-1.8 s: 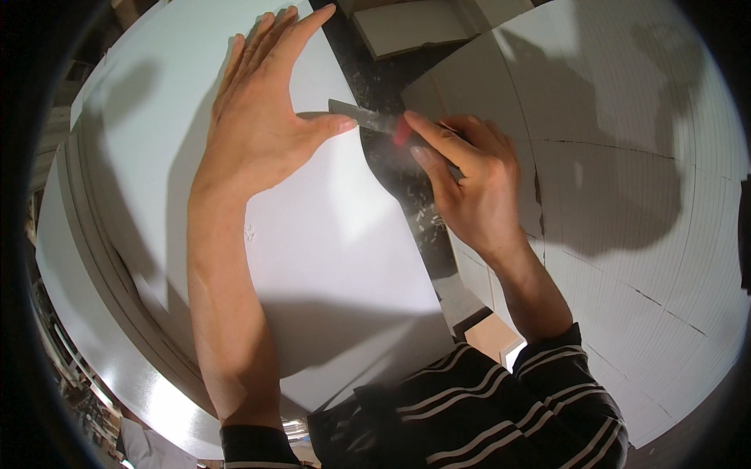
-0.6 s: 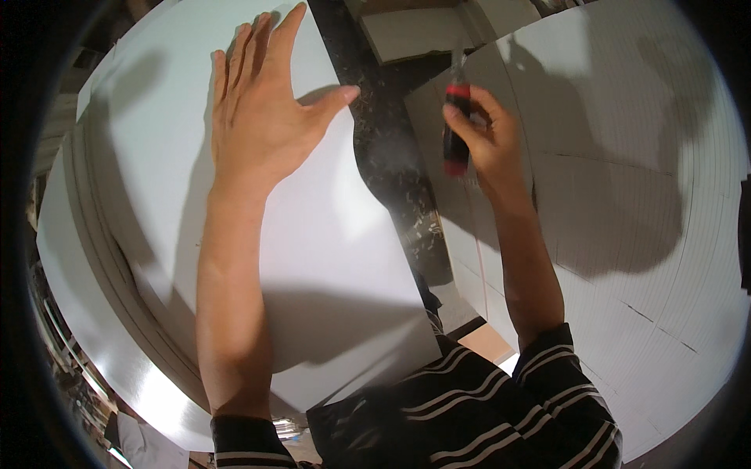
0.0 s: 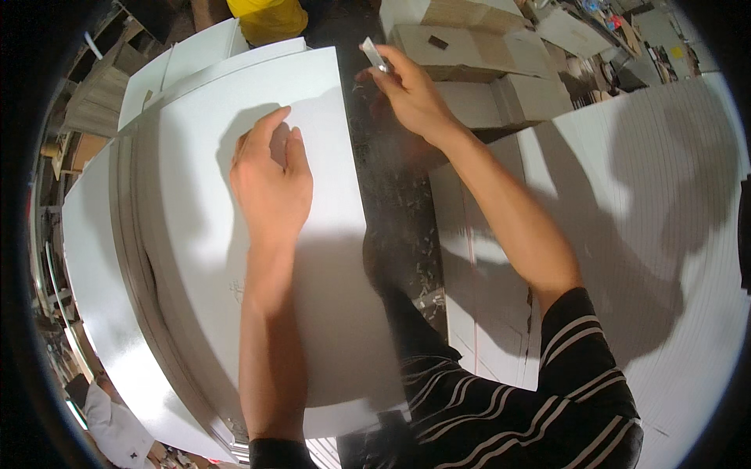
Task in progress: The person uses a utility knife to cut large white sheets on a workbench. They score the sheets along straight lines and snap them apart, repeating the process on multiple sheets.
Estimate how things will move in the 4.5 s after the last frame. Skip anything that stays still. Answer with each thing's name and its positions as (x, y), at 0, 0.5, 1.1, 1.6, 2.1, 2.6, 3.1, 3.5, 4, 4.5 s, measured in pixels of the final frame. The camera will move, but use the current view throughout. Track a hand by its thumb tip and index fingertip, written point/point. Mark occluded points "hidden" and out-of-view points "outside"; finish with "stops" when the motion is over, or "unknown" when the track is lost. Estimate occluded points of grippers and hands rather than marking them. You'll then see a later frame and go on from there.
red and black utility knife: (383, 73) (361, 50) (414, 233) (363, 61) (388, 226) (417, 273) (369, 248) (402, 273) (436, 390) (335, 225)
left hand: (292, 137)/(287, 114) (307, 135)/(300, 112) (297, 130)/(290, 108) (304, 125)/(292, 105) (292, 115)/(285, 101) (276, 107)/(271, 89) (277, 113)/(262, 89) (247, 96)/(257, 78) (253, 75)/(259, 56) (291, 308)/(282, 265)
right hand: (375, 73)/(368, 47) (354, 55)/(336, 40) (387, 243)/(356, 245) (348, 56)/(334, 37) (373, 224)/(347, 209) (391, 307)/(359, 322) (367, 252)/(342, 240) (379, 284)/(344, 284) (407, 422)/(375, 420) (332, 231)/(303, 214)

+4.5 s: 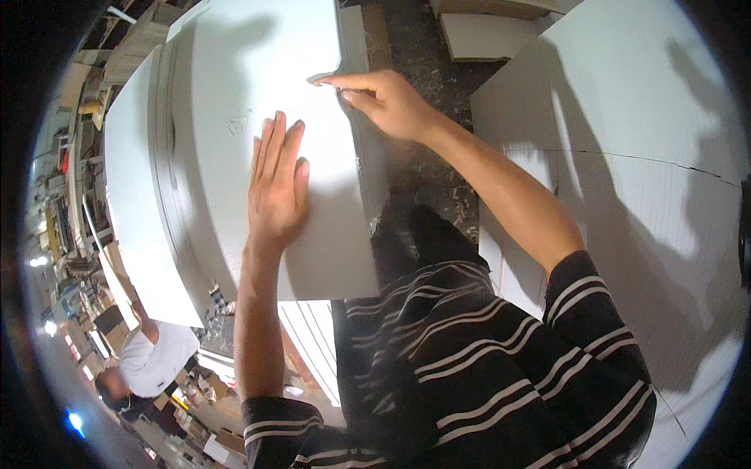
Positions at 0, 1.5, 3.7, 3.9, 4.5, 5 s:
red and black utility knife: (350, 93) (460, 300) (253, 313) (244, 303) (237, 283) (208, 242)
white notched panel: (268, 123) (268, 123) (217, 227) (221, 211) (221, 192) (232, 155)
left hand: (300, 153)/(299, 117) (340, 302)/(339, 286) (194, 311)/(184, 310) (191, 281)/(170, 276) (194, 276)/(183, 266) (214, 278)/(216, 273)
right hand: (347, 97)/(323, 83) (472, 245)/(466, 235) (272, 274)/(283, 247) (268, 266)/(278, 231) (264, 231)/(283, 201) (220, 135)/(222, 86)

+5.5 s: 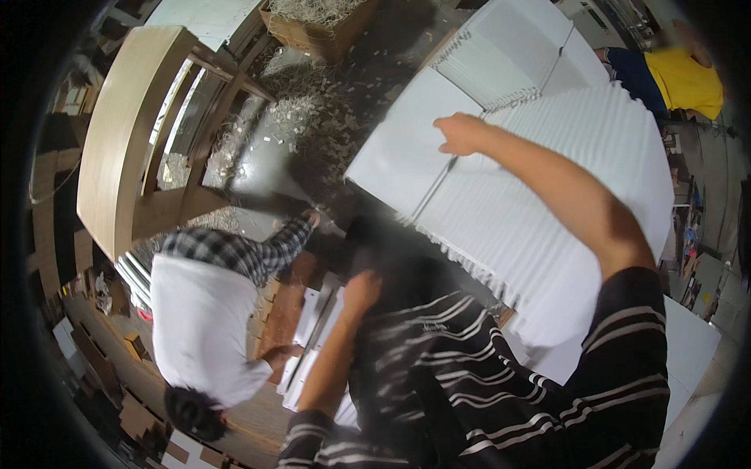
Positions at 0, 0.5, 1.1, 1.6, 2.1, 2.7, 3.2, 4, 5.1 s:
red and black utility knife: (633, 317) (633, 317) (633, 317) (633, 317) (633, 317) (601, 361) (585, 380) (562, 367) (578, 355)
white notched panel: (408, 138) (415, 136) (438, 136) (406, 139) (562, 203) (626, 306) (619, 321) (615, 327) (608, 327)
left hand: (380, 281)/(374, 275) (353, 296)/(338, 287) (349, 291)/(336, 284) (298, 143)/(286, 142) (490, 255)/(467, 156) (654, 282)/(649, 257) (623, 295)/(631, 261) (607, 344)/(604, 337) (611, 343)/(612, 333)
right hand: (443, 148)/(439, 132) (386, 139)/(383, 136) (419, 145)/(423, 146) (475, 76)/(491, 74) (684, 263)/(697, 253) (602, 352)/(592, 351) (587, 377)/(585, 372) (587, 367)/(580, 363) (580, 359)/(581, 355)

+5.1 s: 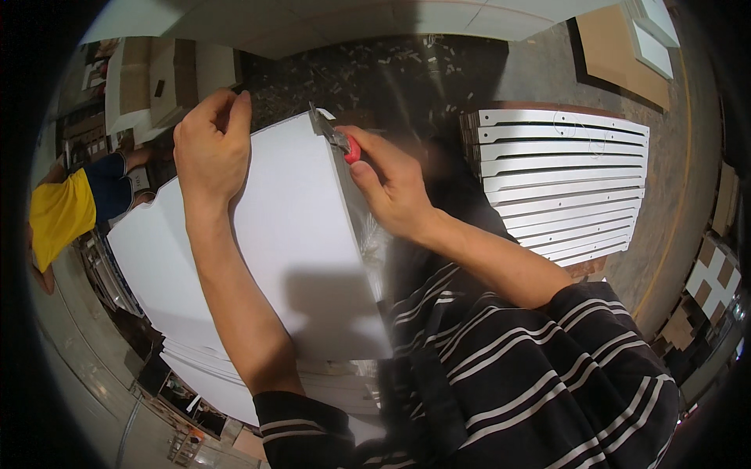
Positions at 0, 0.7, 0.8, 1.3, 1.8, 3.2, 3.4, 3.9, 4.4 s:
red and black utility knife: (349, 147) (345, 154) (343, 154) (383, 179) (434, 124) (408, 90) (375, 93) (294, 110) (225, 131)
white notched panel: (258, 246) (257, 245) (256, 244) (251, 246) (251, 248) (280, 244) (277, 245) (273, 240) (268, 241)
left hand: (244, 96)/(237, 106) (241, 97)/(237, 105) (240, 95)/(237, 104) (231, 102)/(228, 111) (182, 93)/(193, 95) (124, 196)/(123, 219) (124, 195)/(122, 219) (120, 196)/(120, 217) (109, 222)/(114, 239)
right hand: (350, 165)/(342, 132) (340, 174)/(339, 143) (343, 170)/(342, 140) (384, 189)/(385, 174) (445, 140)/(429, 98) (406, 77)/(358, 65) (370, 84)/(323, 75) (289, 107)/(250, 103) (220, 136)/(205, 133)

